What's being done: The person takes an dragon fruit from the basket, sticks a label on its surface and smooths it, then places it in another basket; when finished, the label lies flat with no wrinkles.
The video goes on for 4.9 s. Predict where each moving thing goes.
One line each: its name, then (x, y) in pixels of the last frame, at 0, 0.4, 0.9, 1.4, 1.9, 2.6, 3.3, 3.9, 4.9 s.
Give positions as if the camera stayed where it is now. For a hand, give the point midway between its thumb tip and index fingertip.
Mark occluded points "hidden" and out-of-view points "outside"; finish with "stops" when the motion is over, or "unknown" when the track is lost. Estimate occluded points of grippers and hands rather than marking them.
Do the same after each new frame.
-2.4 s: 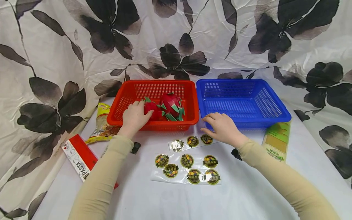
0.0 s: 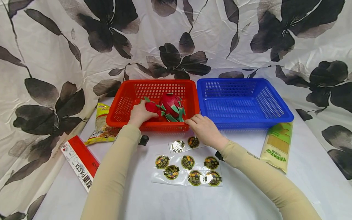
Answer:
red dragon fruit with green tips: (151, 109) (146, 101) (149, 93) (159, 97) (168, 105) (174, 120) (178, 143) (180, 165) (190, 187)
left hand: (147, 108) (143, 101) (145, 92) (155, 94) (163, 103) (169, 120) (174, 143) (176, 166) (185, 192)

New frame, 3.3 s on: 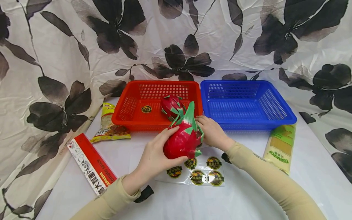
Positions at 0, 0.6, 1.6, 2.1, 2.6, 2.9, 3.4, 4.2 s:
red dragon fruit with green tips: (182, 141) (184, 163) (193, 185) (196, 190) (200, 194) stops
left hand: (178, 141) (180, 164) (189, 189) (191, 194) (197, 195) (200, 196) (173, 159) (161, 152)
right hand: (189, 128) (188, 128) (207, 144) (213, 161) (217, 171) (217, 173) (221, 168) (219, 158)

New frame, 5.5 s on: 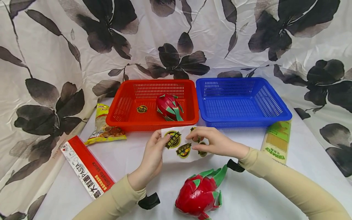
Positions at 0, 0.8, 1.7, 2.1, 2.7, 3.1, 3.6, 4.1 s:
large glossy sticker sheet: (186, 145) (184, 142) (184, 143) (182, 146) (178, 151) (179, 151) (179, 152) (156, 153)
round black and gold label: (184, 151) (185, 146) (185, 147) (190, 148) (195, 147) (197, 147) (200, 148) (202, 150)
left hand: (165, 133) (166, 128) (164, 129) (159, 132) (148, 142) (146, 141) (154, 144) (185, 165)
right hand: (184, 144) (180, 141) (184, 143) (187, 144) (192, 144) (195, 145) (198, 145) (200, 146)

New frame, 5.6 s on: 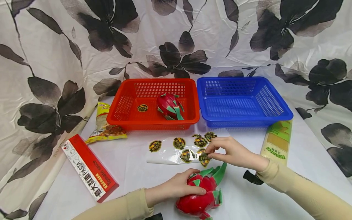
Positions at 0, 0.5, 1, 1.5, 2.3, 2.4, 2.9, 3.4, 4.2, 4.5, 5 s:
red dragon fruit with green tips: (199, 194) (194, 166) (191, 148) (188, 139) (188, 138) (188, 138) (188, 138) (188, 138) (193, 137) stops
round black and gold label: (204, 158) (205, 154) (204, 154) (202, 153) (197, 149) (196, 149) (196, 149) (197, 149) (197, 150) stops
left hand: (197, 180) (187, 153) (181, 138) (177, 132) (176, 131) (176, 132) (177, 132) (177, 132) (179, 130) stops
right hand: (202, 155) (204, 149) (203, 150) (200, 149) (195, 144) (195, 144) (194, 142) (194, 141) (198, 132) stops

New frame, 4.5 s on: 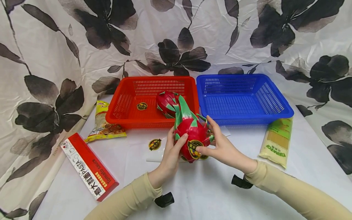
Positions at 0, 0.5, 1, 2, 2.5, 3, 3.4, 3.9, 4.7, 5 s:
left hand: (178, 128) (179, 129) (184, 132) stops

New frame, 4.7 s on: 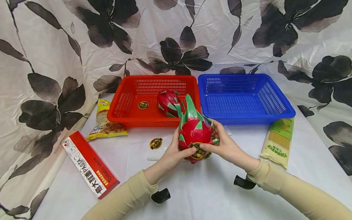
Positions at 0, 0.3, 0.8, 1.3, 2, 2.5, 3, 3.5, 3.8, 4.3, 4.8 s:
red dragon fruit with green tips: (196, 135) (196, 135) (195, 136) (196, 135) (195, 136) (196, 137) (196, 138) (197, 137) (199, 136) (204, 136) (211, 130)
round black and gold label: (199, 151) (198, 151) (198, 151) (199, 151) (197, 151) (197, 151) (197, 153) (202, 154) (205, 156) (210, 155) (216, 147)
left hand: (185, 133) (186, 134) (186, 135) (188, 138) (187, 139) (187, 140) (188, 140) (190, 141) (191, 142) (194, 142) (191, 134)
right hand: (199, 131) (199, 131) (198, 131) (197, 132) (198, 133) (198, 135) (198, 136) (199, 131) (198, 132) (202, 131) (208, 123)

